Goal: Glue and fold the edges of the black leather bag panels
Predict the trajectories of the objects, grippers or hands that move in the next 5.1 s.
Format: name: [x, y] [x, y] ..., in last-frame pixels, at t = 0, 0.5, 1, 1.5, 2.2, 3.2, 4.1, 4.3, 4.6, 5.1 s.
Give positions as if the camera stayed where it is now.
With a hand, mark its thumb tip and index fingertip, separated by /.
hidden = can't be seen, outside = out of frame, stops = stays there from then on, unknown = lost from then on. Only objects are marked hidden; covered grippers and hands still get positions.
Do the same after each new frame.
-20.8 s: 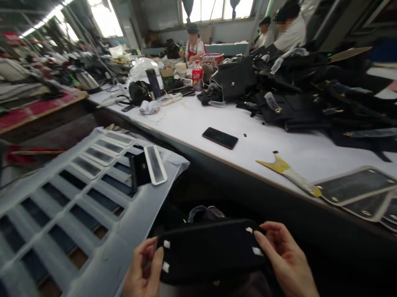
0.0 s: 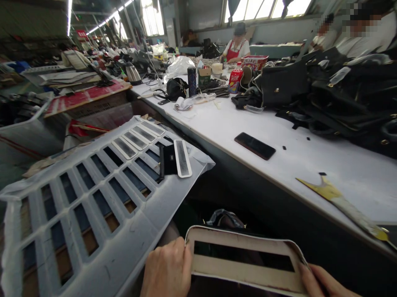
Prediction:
black bag insert with white-edged oval base: [174, 159] [174, 159] [171, 148] [193, 225] outside [232, 274] [223, 286] [222, 275] [218, 285] [225, 278]
black leather bag shell with open bottom: [242, 272] [242, 272] [241, 272] [241, 272] [241, 272] [225, 270] stops
left hand: [182, 244]/[183, 263] [183, 172]/[177, 171] [178, 168]/[173, 170] outside/[262, 289] [195, 265]/[185, 225] [176, 235]/[197, 228] [180, 233]/[199, 229] [180, 234]/[197, 234] [181, 233]/[198, 239] [181, 233]/[198, 236]

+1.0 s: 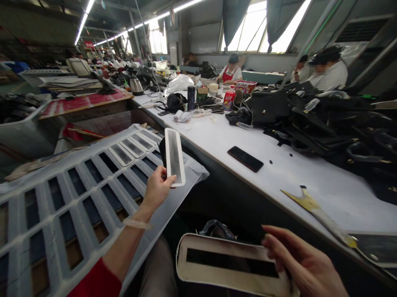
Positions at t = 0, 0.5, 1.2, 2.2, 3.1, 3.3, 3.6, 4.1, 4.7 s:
black bag insert with white-edged oval base: [172, 157] [200, 201] [258, 268] [223, 270] [215, 281] [214, 273] [211, 279] [217, 273] [224, 278]
black leather bag shell with open bottom: [233, 276] [233, 276] [233, 276] [216, 282] [216, 283] [216, 282] [217, 285] [218, 282] [222, 291]
left hand: [176, 176]/[171, 178] outside/[246, 268] [193, 253]/[187, 218] [171, 241]/[191, 236] [174, 240]/[193, 237] [174, 240]/[191, 242] [176, 240]/[191, 247] [175, 239]/[191, 243] [176, 241]/[189, 238]
right hand: [259, 230]/[254, 221] [235, 240]/[253, 167] [278, 280]/[282, 216] [261, 280]/[231, 244] [245, 289]/[222, 259] [239, 270]/[220, 258] [229, 274]/[220, 271] [215, 266]/[207, 271] [210, 271]/[194, 262]

